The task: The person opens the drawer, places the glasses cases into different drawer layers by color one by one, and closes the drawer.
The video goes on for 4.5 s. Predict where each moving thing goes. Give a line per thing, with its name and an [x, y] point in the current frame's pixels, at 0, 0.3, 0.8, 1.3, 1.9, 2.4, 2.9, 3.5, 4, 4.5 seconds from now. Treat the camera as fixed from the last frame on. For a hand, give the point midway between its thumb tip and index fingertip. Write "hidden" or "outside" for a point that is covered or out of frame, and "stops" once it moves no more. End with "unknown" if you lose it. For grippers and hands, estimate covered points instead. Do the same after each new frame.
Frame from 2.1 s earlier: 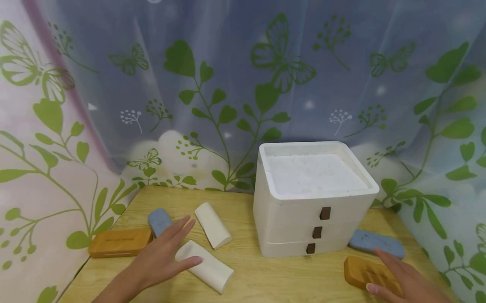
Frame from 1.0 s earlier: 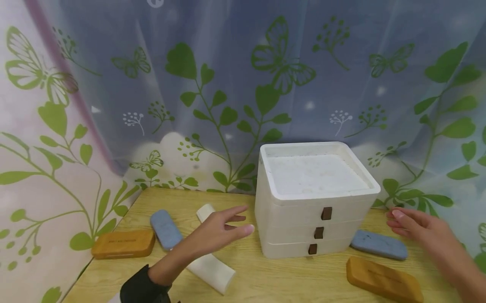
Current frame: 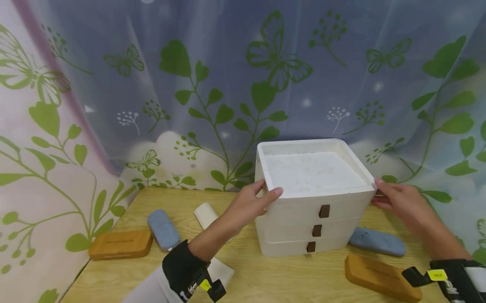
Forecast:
white three-drawer organizer: [310, 195] [310, 196] [310, 195] [307, 195] [297, 194] [290, 193] [284, 192] [277, 191] [274, 190] [272, 190]
white drawer with brown pull tab: [320, 209] [320, 209] [319, 209] [316, 209] [302, 207] [293, 205] [285, 204] [279, 203] [274, 203] [273, 202]
left hand: [275, 182] [269, 181] [268, 180] [264, 177] [251, 174] [244, 173] [237, 172] [231, 171] [227, 171] [225, 171]
right hand: [367, 182] [363, 182] [363, 183] [357, 184] [348, 185] [339, 185] [332, 186] [325, 184] [321, 184] [319, 184]

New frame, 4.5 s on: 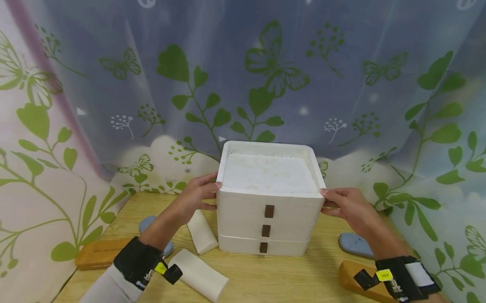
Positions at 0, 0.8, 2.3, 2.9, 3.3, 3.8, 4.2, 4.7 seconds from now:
right hand: [315, 190] [316, 192] [271, 215] [265, 215] [266, 216] [267, 218] [268, 223] [266, 228]

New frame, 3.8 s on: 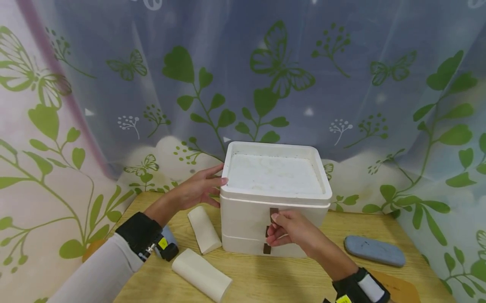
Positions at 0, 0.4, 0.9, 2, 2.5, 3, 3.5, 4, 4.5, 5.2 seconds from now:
white drawer with brown pull tab: [274, 213] [274, 217] [274, 219] [275, 223] [275, 225] [276, 227] [275, 228] [276, 230] [276, 232] [276, 236]
right hand: [271, 219] [272, 224] [270, 229] [271, 240] [272, 244] [273, 249] [272, 253] [272, 257] [274, 261] [273, 268]

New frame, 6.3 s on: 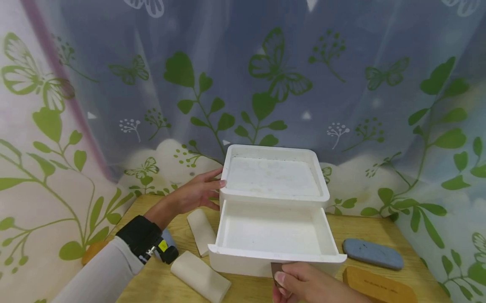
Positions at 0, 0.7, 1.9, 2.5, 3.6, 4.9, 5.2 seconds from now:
right hand: [275, 279] [276, 278] [338, 269] [354, 262] [366, 264] unknown

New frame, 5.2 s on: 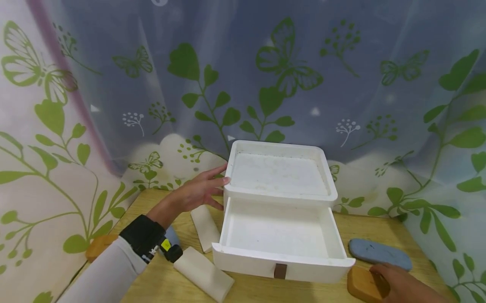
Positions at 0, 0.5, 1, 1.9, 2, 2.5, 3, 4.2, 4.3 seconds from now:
orange glasses case: [384, 288] [385, 281] [392, 270] [390, 235] [385, 231] [354, 215] [314, 207] [280, 231] [280, 231]
right hand: [362, 278] [368, 274] [370, 256] [367, 223] [362, 220] [334, 205] [299, 200] [272, 230] [272, 232]

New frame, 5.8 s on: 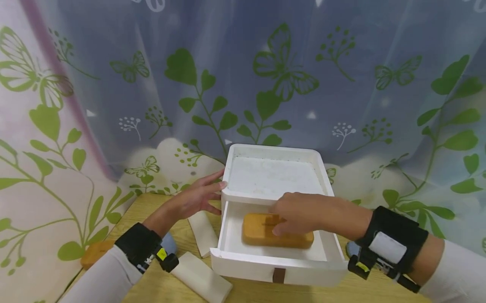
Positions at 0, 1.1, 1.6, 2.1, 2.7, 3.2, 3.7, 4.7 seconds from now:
left hand: [228, 175] [227, 175] [227, 175] [227, 175] [225, 176] [201, 191] [172, 219] [134, 248]
right hand: [274, 225] [320, 170] [319, 183] stops

